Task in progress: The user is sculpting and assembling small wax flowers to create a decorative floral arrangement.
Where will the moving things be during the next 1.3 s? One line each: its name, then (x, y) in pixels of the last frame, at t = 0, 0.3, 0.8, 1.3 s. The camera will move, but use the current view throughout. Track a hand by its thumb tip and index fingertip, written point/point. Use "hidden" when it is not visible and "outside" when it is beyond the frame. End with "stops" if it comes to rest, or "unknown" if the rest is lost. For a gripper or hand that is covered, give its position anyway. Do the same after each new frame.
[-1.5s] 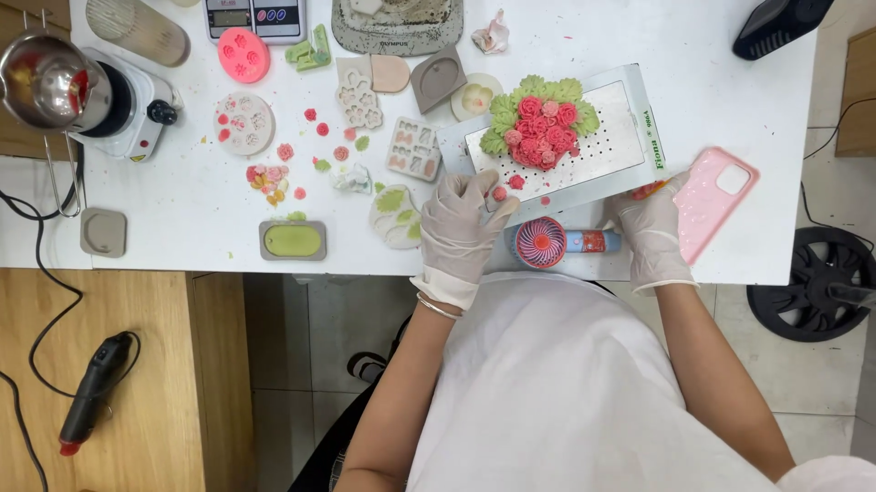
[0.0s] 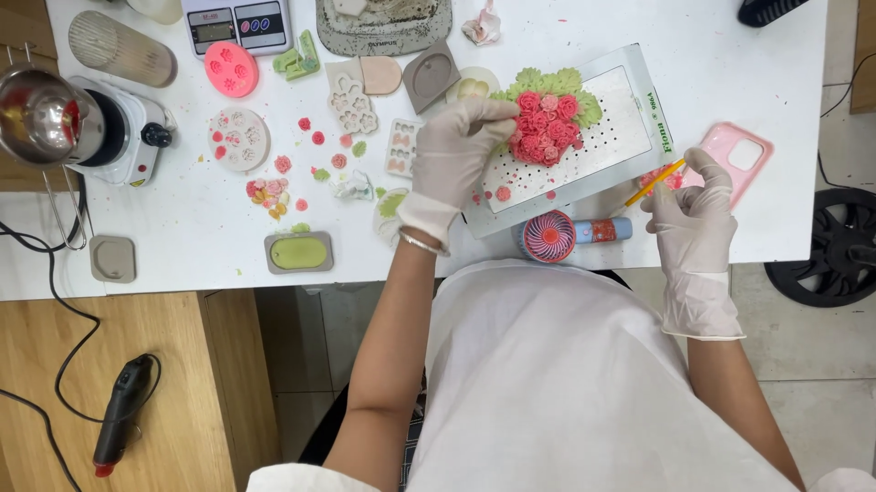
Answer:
left hand: (511, 124)/(511, 109) (508, 111)/(510, 101) (505, 114)/(506, 105) (502, 92)/(497, 88)

